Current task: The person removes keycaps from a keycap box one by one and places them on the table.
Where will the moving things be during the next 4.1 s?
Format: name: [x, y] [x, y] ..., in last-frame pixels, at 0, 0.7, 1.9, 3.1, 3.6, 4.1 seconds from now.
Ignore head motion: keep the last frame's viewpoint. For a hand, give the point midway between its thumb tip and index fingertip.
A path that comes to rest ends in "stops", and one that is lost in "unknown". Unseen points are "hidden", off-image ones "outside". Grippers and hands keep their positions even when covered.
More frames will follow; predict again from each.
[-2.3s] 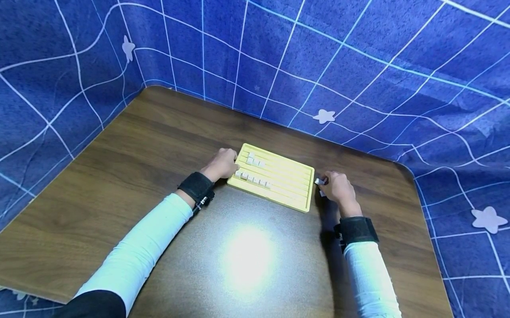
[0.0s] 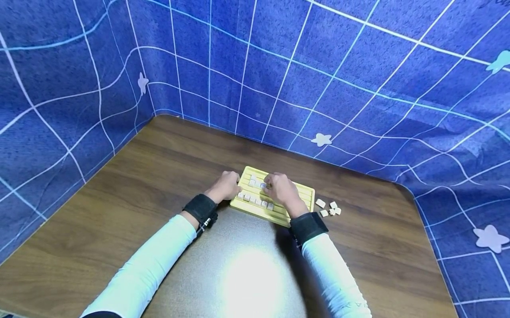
white keycap: [263, 185] [263, 185] [269, 185] [306, 189] [314, 192] [322, 194]
right hand: [259, 186] [259, 187] [266, 187] [303, 190] [311, 193] [320, 196]

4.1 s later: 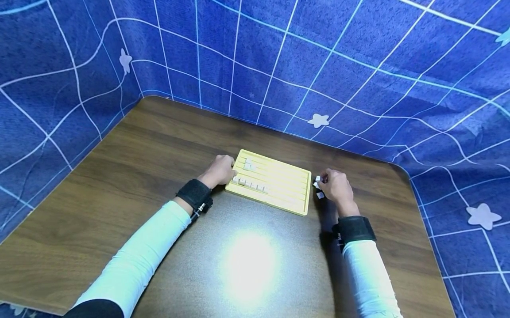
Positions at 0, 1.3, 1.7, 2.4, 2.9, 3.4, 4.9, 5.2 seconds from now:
right hand: [316, 180] [319, 181] [319, 178] [294, 170] [271, 165] [252, 166] stops

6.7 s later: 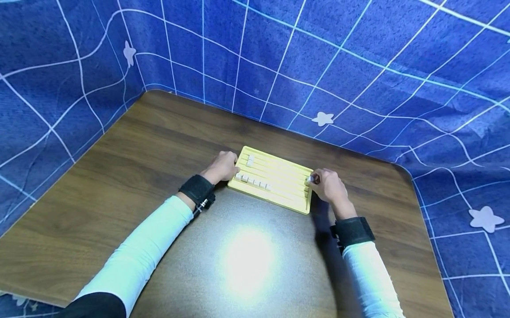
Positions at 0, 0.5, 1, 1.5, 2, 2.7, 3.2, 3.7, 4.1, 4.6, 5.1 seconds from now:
white keycap: [309, 179] [320, 183] [319, 186] [318, 186] hidden hidden [318, 188] stops
right hand: [305, 181] [315, 185] [314, 187] [314, 187] [309, 181] [279, 169] [253, 164] stops

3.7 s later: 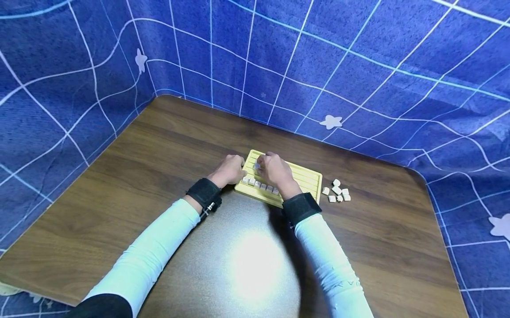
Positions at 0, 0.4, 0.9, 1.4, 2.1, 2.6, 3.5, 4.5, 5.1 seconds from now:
white keycap: [257, 167] [257, 167] [256, 167] [258, 166] [282, 164] [310, 169] [329, 181] stops
right hand: [253, 168] [254, 169] [253, 168] [256, 169] [274, 165] [303, 170] [322, 181] [324, 182] [308, 171]

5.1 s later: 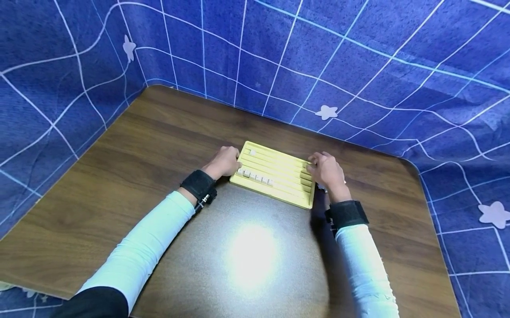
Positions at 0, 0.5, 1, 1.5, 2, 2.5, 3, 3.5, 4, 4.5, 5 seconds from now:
white keycap: [253, 152] [253, 152] [253, 152] [252, 153] [252, 153] [251, 153] [252, 152] [264, 148] [281, 153] [284, 159] [307, 162]
right hand: [304, 163] [278, 158] [259, 154] [247, 153] [249, 155] [250, 151] [247, 153] [259, 150] [274, 154] [278, 162] [298, 160]

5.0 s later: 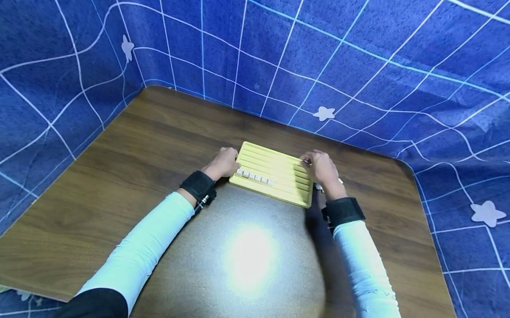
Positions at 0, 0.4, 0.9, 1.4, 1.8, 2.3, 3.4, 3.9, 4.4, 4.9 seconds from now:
white keycap: [305, 163] [326, 172] [327, 181] hidden hidden hidden [328, 183] stops
white keycap: [269, 181] [269, 181] [269, 181] [269, 181] [269, 181] [269, 181] [270, 182] [271, 181] [274, 179] [292, 179]
right hand: [297, 161] [319, 170] [320, 179] [321, 177] [313, 173] [285, 174] [263, 182] [263, 182] [266, 180] [284, 180]

